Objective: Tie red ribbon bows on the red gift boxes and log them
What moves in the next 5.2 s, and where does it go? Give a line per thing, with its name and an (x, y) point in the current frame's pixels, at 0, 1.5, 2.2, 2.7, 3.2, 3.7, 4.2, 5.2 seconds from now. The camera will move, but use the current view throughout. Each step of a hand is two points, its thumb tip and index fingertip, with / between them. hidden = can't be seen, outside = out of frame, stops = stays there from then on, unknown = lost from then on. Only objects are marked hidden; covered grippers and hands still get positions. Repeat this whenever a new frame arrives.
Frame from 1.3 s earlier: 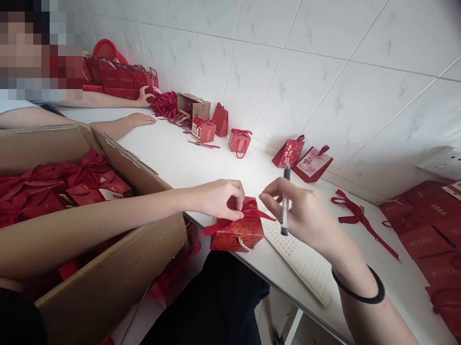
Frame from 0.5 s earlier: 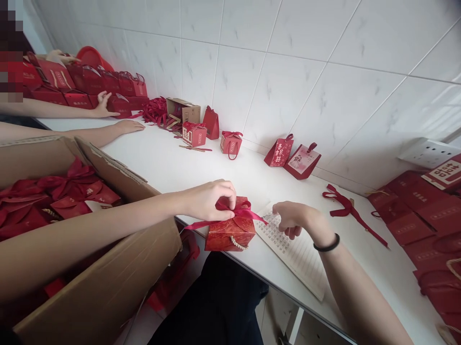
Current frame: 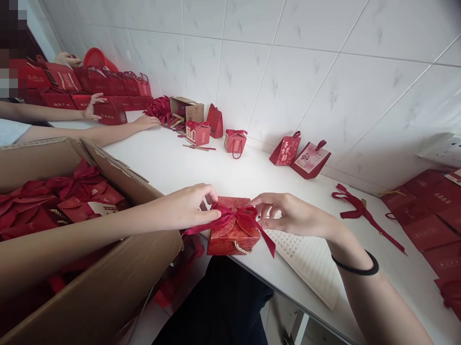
red patterned gift box with ribbon bow and gold rope handle: (233, 230) (234, 235) (228, 237) (223, 239) (227, 237) (229, 236) (233, 234) (238, 236)
left hand: (221, 213)/(215, 206) (221, 216)/(219, 214) (219, 210)/(211, 214) (214, 209)/(212, 213) (220, 218)/(221, 221) (226, 227)/(218, 228) (230, 217)/(217, 222) (231, 222)/(223, 224)
right hand: (255, 221)/(247, 215) (238, 211)/(237, 216) (235, 211)/(237, 220) (228, 216)/(237, 229) (229, 215)/(234, 220) (233, 216)/(237, 223) (260, 219)/(256, 215) (261, 219)/(257, 224)

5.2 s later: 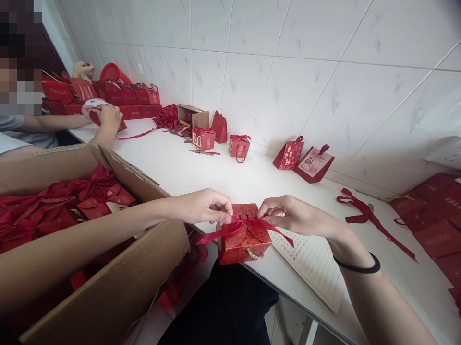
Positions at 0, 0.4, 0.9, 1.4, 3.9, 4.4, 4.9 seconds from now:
red patterned gift box with ribbon bow and gold rope handle: (243, 235) (243, 234) (245, 233) (245, 233) outside hidden hidden
clear pen with black grip: hidden hidden hidden hidden hidden (314, 217) (317, 233)
lined notepad with handwriting: (309, 261) (309, 261) (309, 261) (309, 261) (309, 261) (309, 261) (292, 237)
left hand: (236, 221)/(228, 224) (236, 211)/(224, 218) (236, 219)/(219, 224) (233, 217)/(214, 227) outside unknown
right hand: (264, 220)/(261, 225) (260, 214)/(270, 223) (260, 218)/(276, 227) (271, 224)/(284, 230) unknown

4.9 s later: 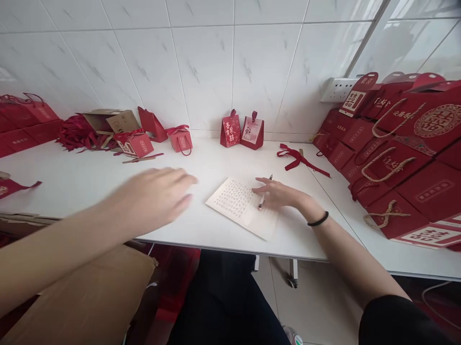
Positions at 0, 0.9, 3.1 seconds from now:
clear pen with black grip: (265, 193) (291, 180) (257, 220)
left hand: (186, 199)/(190, 191) (212, 213)/(223, 203) unknown
right hand: (259, 210)/(252, 196) (263, 171)/(268, 176) (225, 219)/(238, 224)

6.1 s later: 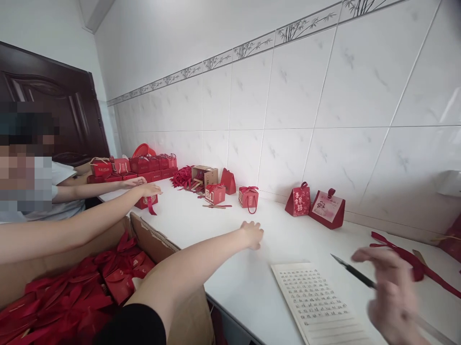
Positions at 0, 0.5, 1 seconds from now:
clear pen with black grip: (389, 295) (331, 287) (329, 286)
left hand: (262, 248)/(263, 237) (256, 221)/(255, 214) (255, 233)/(259, 223)
right hand: (373, 276)/(350, 257) (311, 267)/(306, 265) (309, 264)/(306, 270)

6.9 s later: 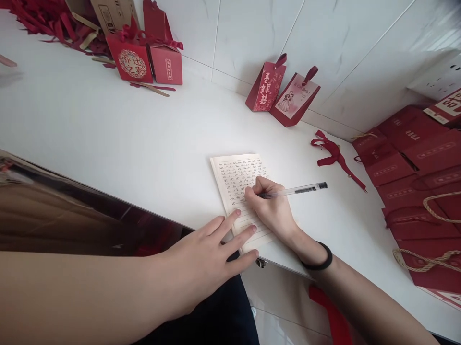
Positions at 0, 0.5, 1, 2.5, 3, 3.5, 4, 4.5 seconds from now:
clear pen with black grip: (290, 192) (289, 189) (285, 192) (309, 172) (309, 173) (305, 171) stops
left hand: (202, 290)/(257, 251) (191, 296)/(256, 252) (194, 294)/(257, 251) outside outside unknown
right hand: (248, 190)/(265, 198) (251, 191)/(265, 198) (251, 192)/(265, 199) (283, 152)/(280, 168) (278, 155)/(278, 171) (277, 156)/(275, 169) stops

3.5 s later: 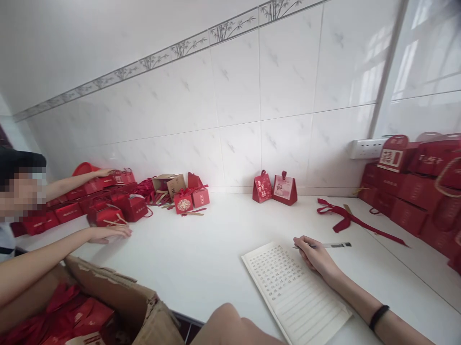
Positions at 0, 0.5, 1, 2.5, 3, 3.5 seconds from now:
left hand: (120, 271)/(153, 241) (106, 240)/(133, 239) (104, 249)/(133, 236) unknown

